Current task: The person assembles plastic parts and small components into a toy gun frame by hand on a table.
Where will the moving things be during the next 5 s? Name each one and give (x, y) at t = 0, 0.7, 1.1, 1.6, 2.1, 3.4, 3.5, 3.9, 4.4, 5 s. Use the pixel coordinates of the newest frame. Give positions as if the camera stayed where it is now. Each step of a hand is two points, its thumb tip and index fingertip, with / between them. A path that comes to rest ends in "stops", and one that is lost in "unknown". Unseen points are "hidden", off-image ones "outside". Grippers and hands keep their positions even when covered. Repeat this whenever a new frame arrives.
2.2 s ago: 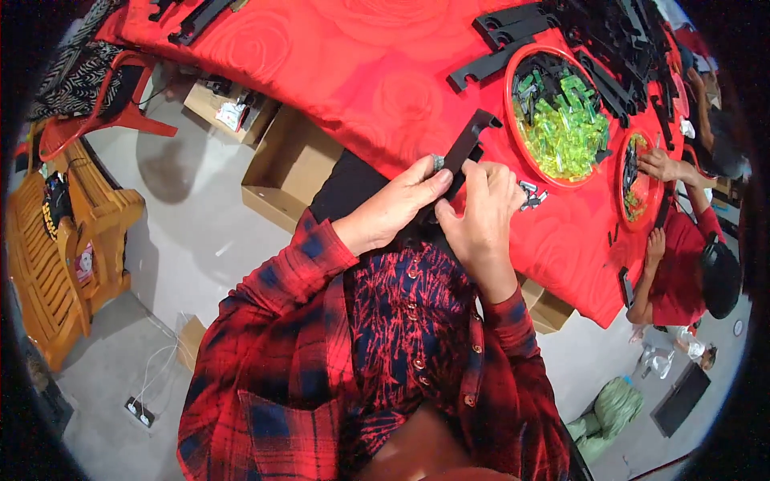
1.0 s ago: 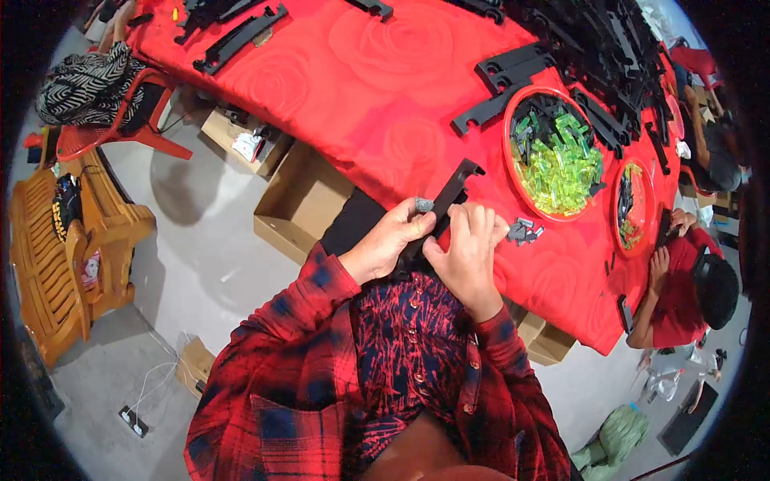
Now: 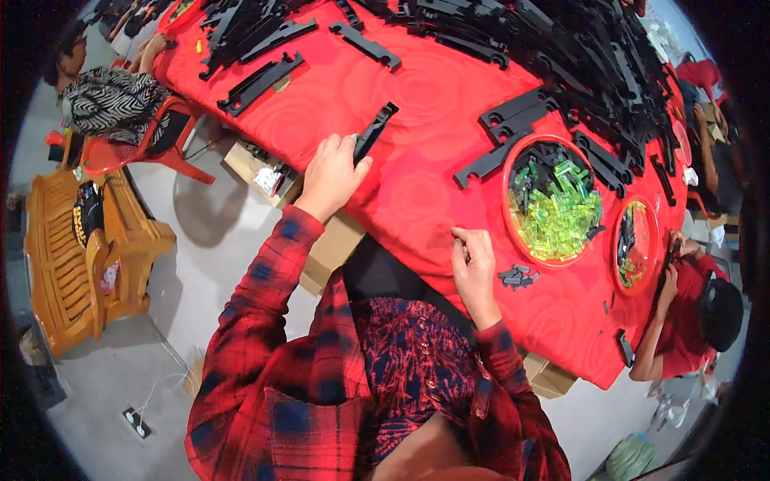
long black plastic frame: (363, 142) (362, 149) (442, 199) (443, 214) (439, 207) (354, 152) stops
long black plastic frame: (493, 160) (493, 160) (493, 160) (493, 160) (493, 160) (493, 160) (493, 160) (493, 160) (490, 154) (444, 198)
left hand: (364, 162)/(348, 138) (365, 166)/(354, 137) (440, 231)/(444, 189) (435, 215)/(445, 216) (429, 229)/(427, 209) (350, 166)/(340, 165) (352, 166)/(341, 164) (368, 158)/(353, 137) (468, 182)/(473, 148) (419, 217)/(416, 178)
right hand: (457, 244)/(455, 231) (455, 242)/(453, 230) (459, 190)/(471, 175) (461, 211)/(491, 193) (436, 231)/(454, 210) (450, 243)/(458, 218) (456, 248)/(461, 225) (464, 249)/(465, 232) (463, 256)/(461, 244) (464, 257)/(460, 245)

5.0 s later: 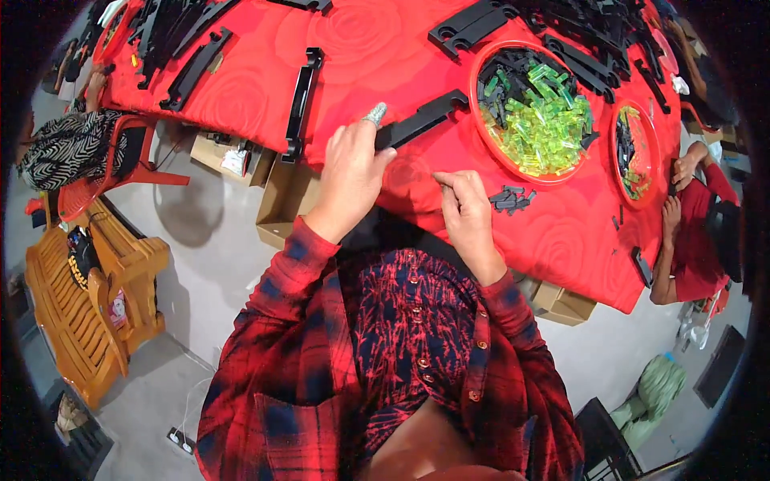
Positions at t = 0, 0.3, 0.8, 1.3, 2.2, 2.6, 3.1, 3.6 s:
long black plastic frame: (409, 126) (413, 131) (439, 182) (443, 153) (456, 159) stops
small translucent green vial: hidden hidden hidden hidden (478, 129) (460, 148) (455, 162) (455, 165)
left hand: (388, 154)/(375, 112) (382, 151)/(381, 124) (424, 186)/(437, 177) (423, 134)/(462, 145) (444, 148)/(467, 145) (444, 150)/(465, 148) stops
right hand: (449, 188)/(441, 175) (451, 179)/(454, 159) (463, 158)/(465, 143) (540, 138)/(550, 130) (479, 135)/(480, 128) (468, 142)/(471, 138) (463, 150)/(467, 149) (462, 153)/(464, 148)

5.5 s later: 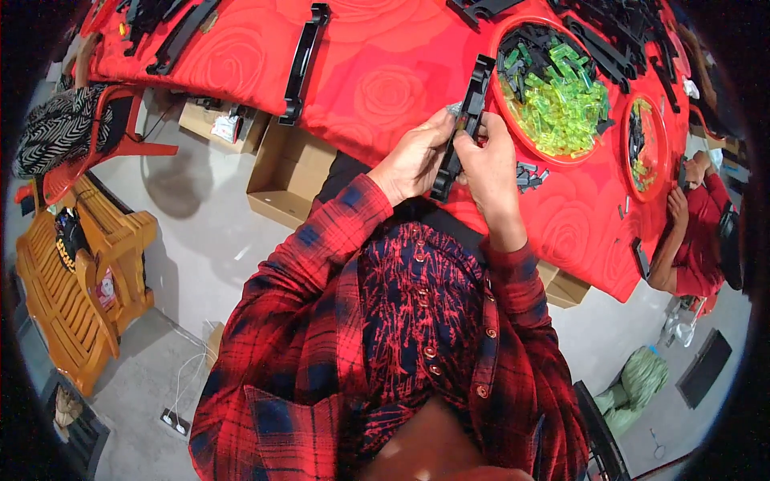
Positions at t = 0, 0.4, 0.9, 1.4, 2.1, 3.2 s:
long black plastic frame: (463, 127) (467, 132) (465, 132) (467, 133) (446, 147) (448, 186)
left hand: (447, 114)/(467, 109) (448, 117)/(469, 112) (449, 115)/(468, 109) (452, 120)/(470, 113) (429, 131)/(453, 135) (434, 171)/(459, 180)
right hand: (458, 131)/(467, 128) (464, 127)/(471, 133) (459, 135)/(466, 128) (460, 135)/(474, 122) (515, 180)/(523, 161) (541, 188)/(544, 182)

